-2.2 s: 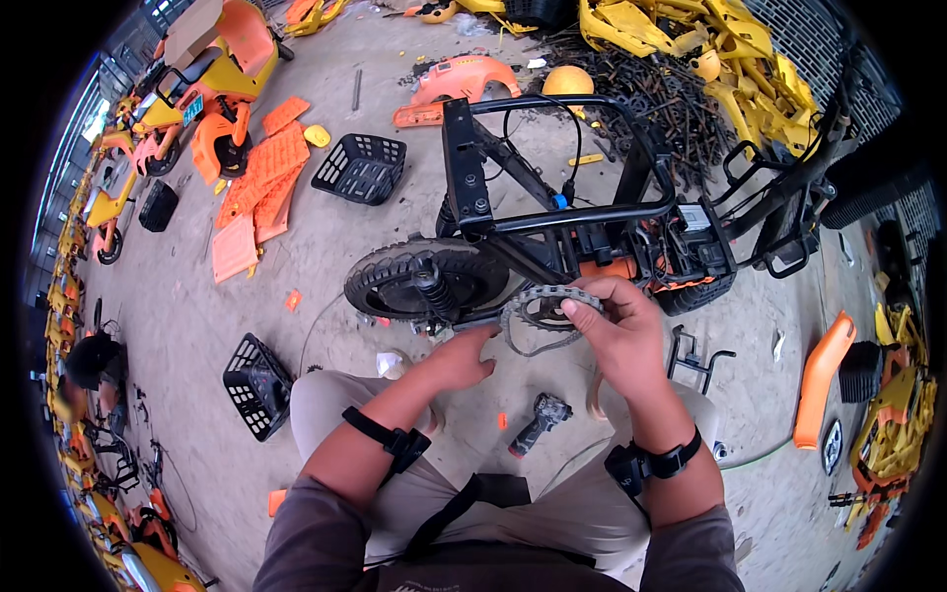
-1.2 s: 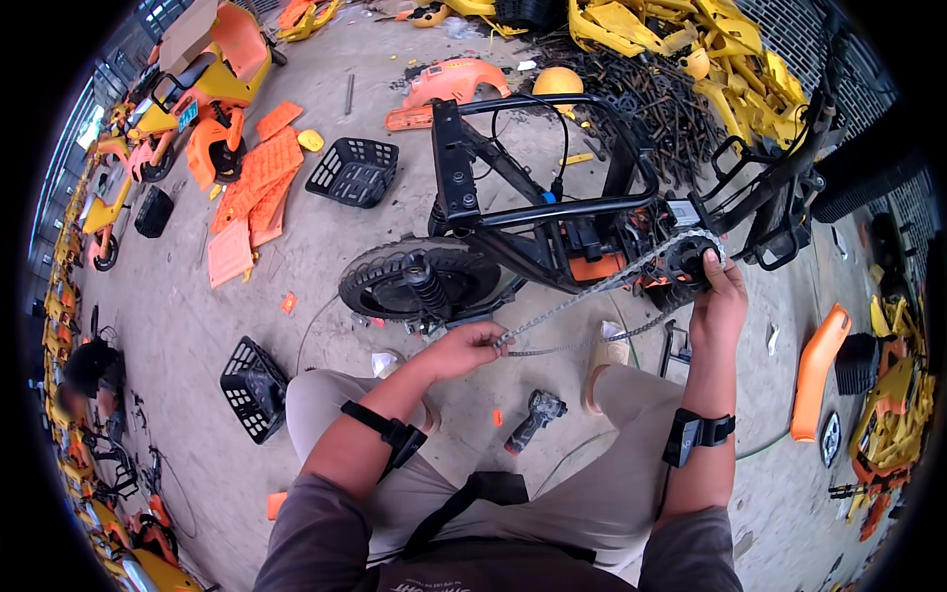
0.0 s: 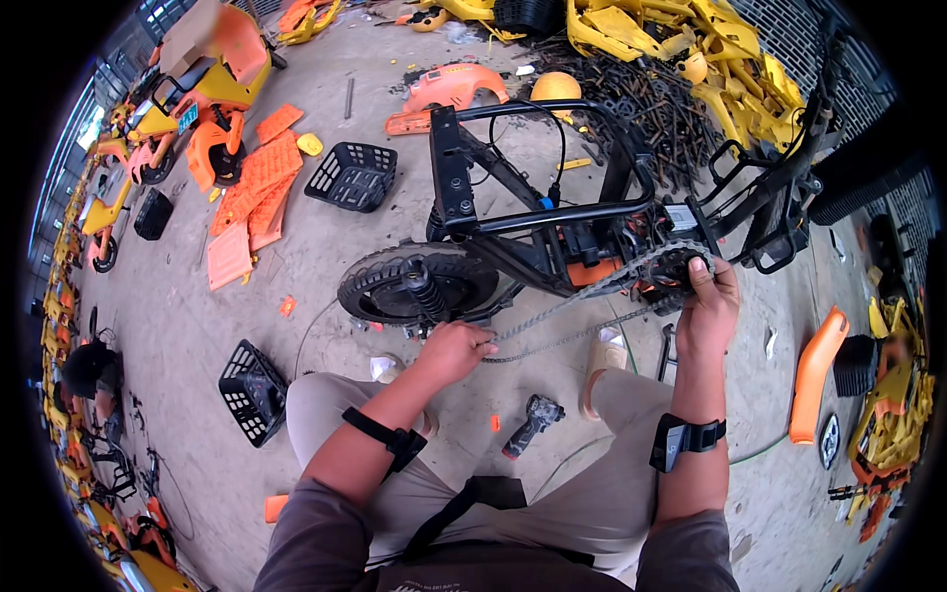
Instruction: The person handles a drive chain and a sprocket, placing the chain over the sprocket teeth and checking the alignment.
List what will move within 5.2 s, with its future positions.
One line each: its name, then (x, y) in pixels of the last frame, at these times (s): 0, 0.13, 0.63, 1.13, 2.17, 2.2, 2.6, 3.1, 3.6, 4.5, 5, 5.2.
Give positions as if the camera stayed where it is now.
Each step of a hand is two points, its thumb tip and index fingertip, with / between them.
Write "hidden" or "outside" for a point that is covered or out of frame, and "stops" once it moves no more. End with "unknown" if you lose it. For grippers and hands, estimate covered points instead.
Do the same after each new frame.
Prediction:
metal drive chain: (595, 303) (591, 309) (545, 300) (515, 310) (498, 319) (498, 319) (507, 332) (491, 311) (493, 332) (499, 316) (506, 312) (507, 308)
dark metal sprocket: (673, 272) (666, 267) (554, 305) (521, 313) (499, 319) (500, 319) (510, 327) (493, 316) (494, 329) (510, 316) stops
left hand: (496, 350)/(491, 337) (497, 360)/(492, 351) (507, 356)/(494, 306) (512, 340)/(499, 294) (501, 332)/(494, 309) (501, 333)/(493, 309) (502, 342)/(499, 314) (498, 322)/(480, 294) (504, 343)/(498, 304) (500, 328)/(491, 314) (499, 327)/(497, 310) (495, 319)/(495, 298)
right hand: (697, 260)/(703, 255) (684, 256)/(688, 250) (559, 300)/(568, 290) (526, 310)/(531, 303) (503, 332)/(509, 297) (502, 335)/(509, 295) (512, 340)/(508, 308) (528, 292)/(509, 307) (510, 325)/(496, 321) (520, 302)/(521, 308) (522, 299)/(517, 306) (525, 291)/(514, 301)

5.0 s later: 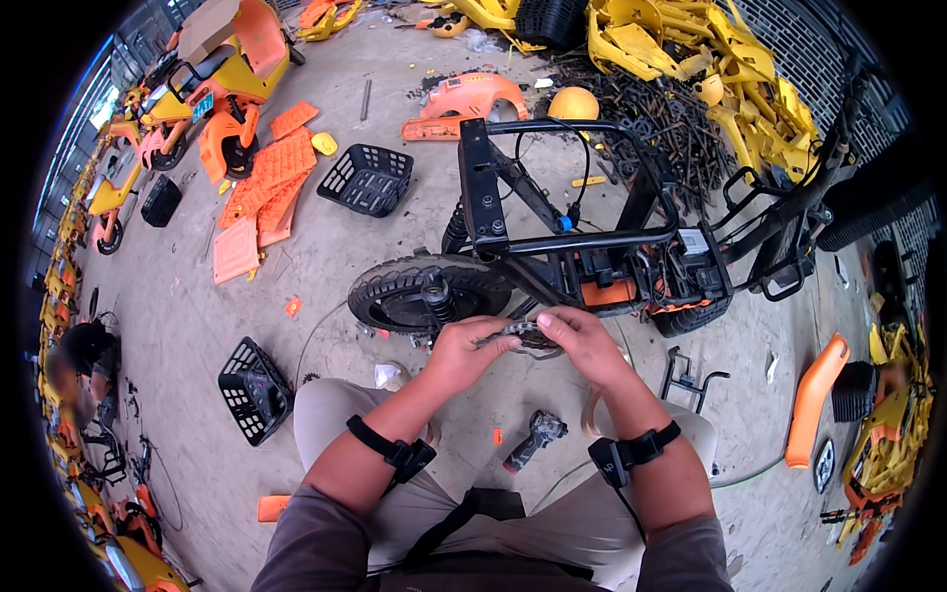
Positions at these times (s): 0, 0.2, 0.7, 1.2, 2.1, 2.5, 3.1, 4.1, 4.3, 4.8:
metal drive chain: (522, 330) (524, 326) (512, 323) (527, 310) (506, 328) (532, 377) (543, 386) (540, 358) (525, 358) (527, 354)
dark metal sprocket: (531, 336) (530, 330) (516, 326) (531, 318) (512, 336) (535, 373) (544, 384) (539, 358) (528, 356) (532, 352)
left hand: (515, 345)/(513, 327) (512, 336)/(513, 315) (500, 330)/(502, 305) (495, 322)/(497, 303) (489, 330)/(487, 319) (500, 368)/(518, 361) (517, 382)/(524, 370) (520, 348)/(521, 332) (511, 345)/(514, 329) (508, 341)/(511, 325)
right hand: (541, 319)/(533, 324) (544, 311)/(531, 319) (538, 315)/(518, 312) (569, 302)/(533, 294) (544, 327)/(518, 319) (533, 352)/(531, 355) (539, 369)/(549, 382) (545, 344)/(535, 350) (531, 341)/(519, 346) (539, 341)/(525, 337)

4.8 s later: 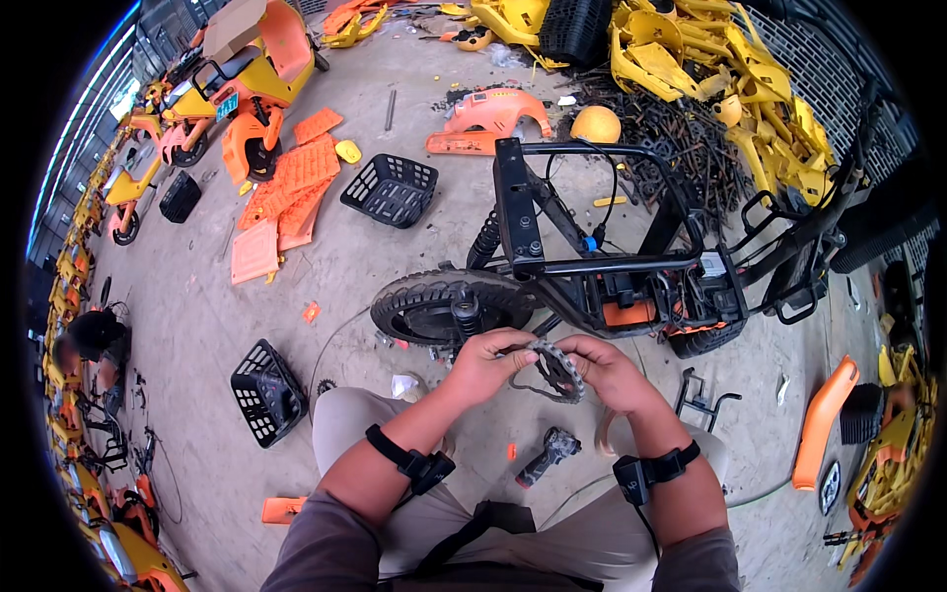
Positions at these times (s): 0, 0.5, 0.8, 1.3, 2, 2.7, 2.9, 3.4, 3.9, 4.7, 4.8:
metal drive chain: (552, 371) (556, 364) (555, 362) (552, 365) (557, 353) (534, 349) (540, 351) (536, 348) (534, 353) stops
dark metal sprocket: (556, 370) (556, 362) (553, 361) (555, 355) (555, 347) (530, 346) (537, 350) (535, 340) (533, 350) stops
left hand: (533, 358)/(537, 342) (532, 359)/(534, 342) (530, 353)/(537, 336) (525, 345)/(541, 341) (528, 352)/(544, 334) (516, 340)/(527, 319) (515, 340)/(529, 324) (517, 356)/(531, 322) (524, 349)/(531, 321) (530, 355)/(529, 323) (530, 356)/(526, 323)
right hand: (565, 360)/(550, 355) (566, 357)/(553, 344) (566, 356)/(553, 340) (568, 351)/(558, 334) (568, 348)/(564, 326) (545, 359)/(541, 332) (546, 361)/(545, 335) (550, 360)/(548, 331) (544, 369)/(541, 343) (547, 368)/(544, 330) (549, 367)/(543, 334)

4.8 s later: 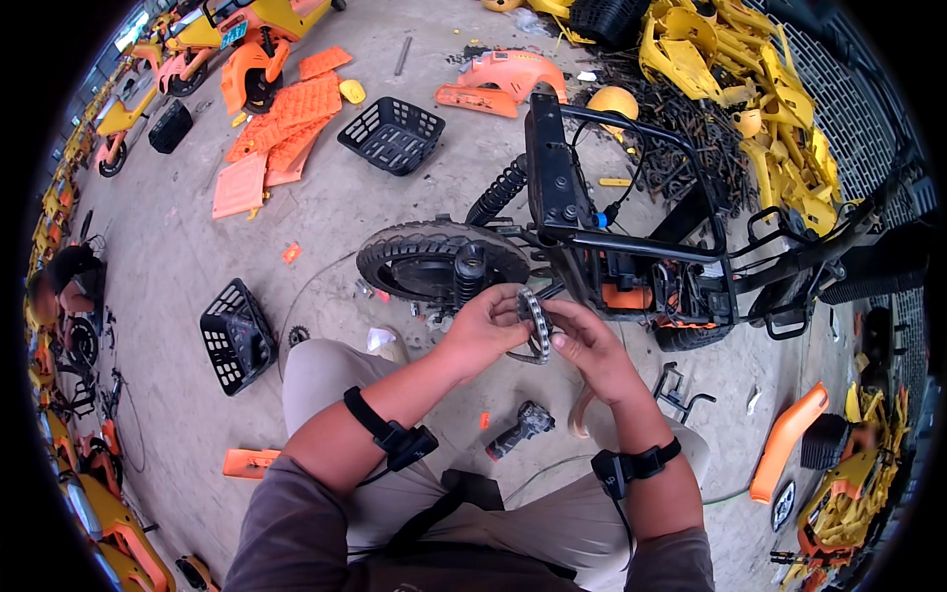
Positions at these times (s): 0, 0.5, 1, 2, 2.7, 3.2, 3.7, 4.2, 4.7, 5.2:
metal drive chain: (536, 329) (545, 341) (551, 328) (550, 332) (540, 336) (546, 347) (549, 338) (547, 330) (529, 326) (541, 352)
dark metal sprocket: (536, 326) (543, 340) (562, 328) (550, 329) (538, 336) (545, 349) (549, 338) (547, 327) (530, 324) (541, 351)
left hand: (530, 327)/(528, 291) (537, 343)/(540, 279) (523, 339)/(536, 284) (544, 328)/(547, 297) (532, 342)/(538, 295) (531, 347)/(554, 301) (536, 338)/(539, 299) (540, 330)/(536, 295) (528, 326)/(530, 296) (527, 346)/(550, 310)
right hand: (551, 341)/(548, 305) (555, 331)/(542, 326) (572, 331)/(560, 310) (558, 334)/(557, 307) (554, 329)/(542, 310) (548, 333)/(535, 329) (563, 328)/(546, 317) (560, 323)/(548, 306) (544, 334)/(539, 307) (545, 335)/(531, 333)

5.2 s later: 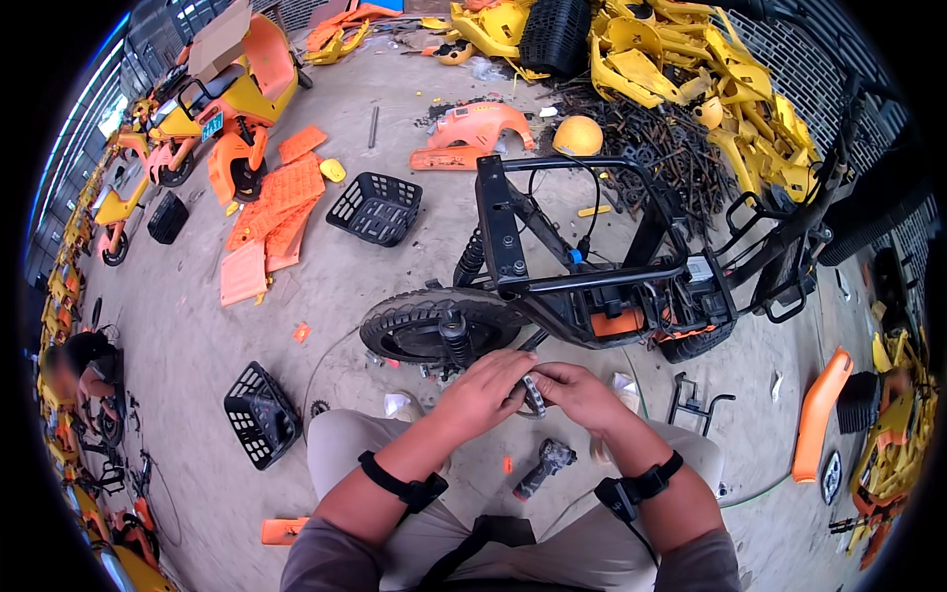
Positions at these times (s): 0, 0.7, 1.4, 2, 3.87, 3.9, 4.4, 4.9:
metal drive chain: (533, 394) (535, 379) (533, 379) (540, 391) (541, 384) (540, 383) (535, 381) (537, 373)
dark metal sprocket: (533, 392) (533, 379) (532, 376) (540, 391) (540, 383) (539, 382) (538, 376) (536, 371)
left hand: (519, 390)/(531, 354) (522, 382)/(522, 341) (529, 384)/(530, 342) (528, 392)/(540, 357) (516, 357)/(524, 352) (516, 358)/(525, 352) (513, 351)/(520, 345) (513, 350)/(525, 343)
right hand: (533, 377)/(523, 378) (544, 375)/(531, 363) (544, 385)/(534, 362) (543, 377)/(535, 374) (556, 377)/(539, 364) (555, 378)/(538, 364) (551, 374)/(538, 360) (548, 371)/(542, 349)

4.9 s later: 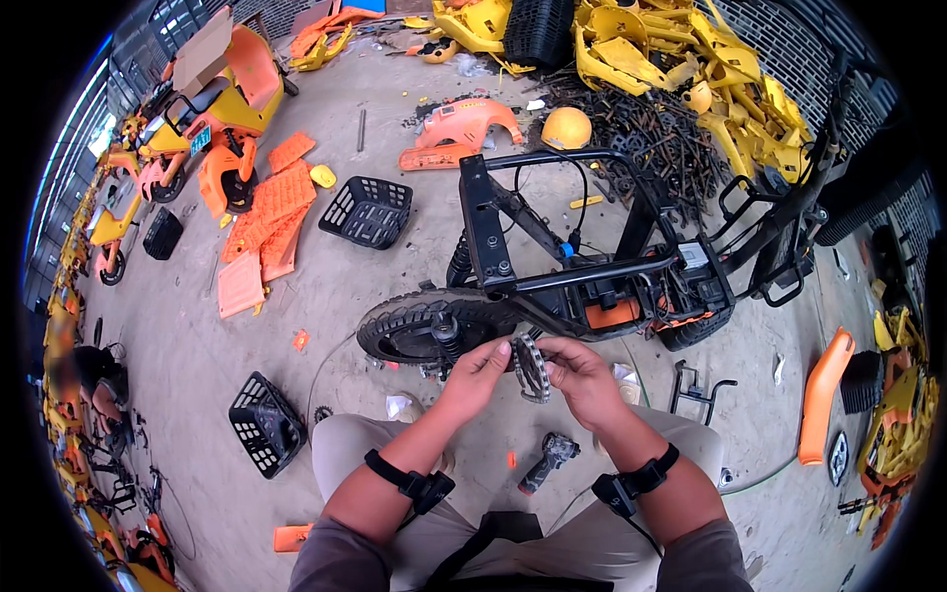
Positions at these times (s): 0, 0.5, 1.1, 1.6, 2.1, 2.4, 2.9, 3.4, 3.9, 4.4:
left hand: (507, 347)/(520, 339) (504, 346)/(520, 338) (523, 367)/(525, 339) (515, 372)/(507, 327) (519, 381)/(509, 340) (521, 384)/(513, 344) (513, 371)/(519, 350) (508, 355)/(516, 340) (519, 368)/(522, 340) (519, 369)/(518, 332)
right hand: (543, 366)/(536, 345) (540, 372)/(534, 344) (538, 373)/(530, 345) (529, 380)/(517, 351) (535, 376)/(522, 356) (538, 372)/(527, 359) (553, 362)/(538, 362) (554, 359)/(541, 349) (553, 364)/(544, 350) (547, 368)/(544, 355)

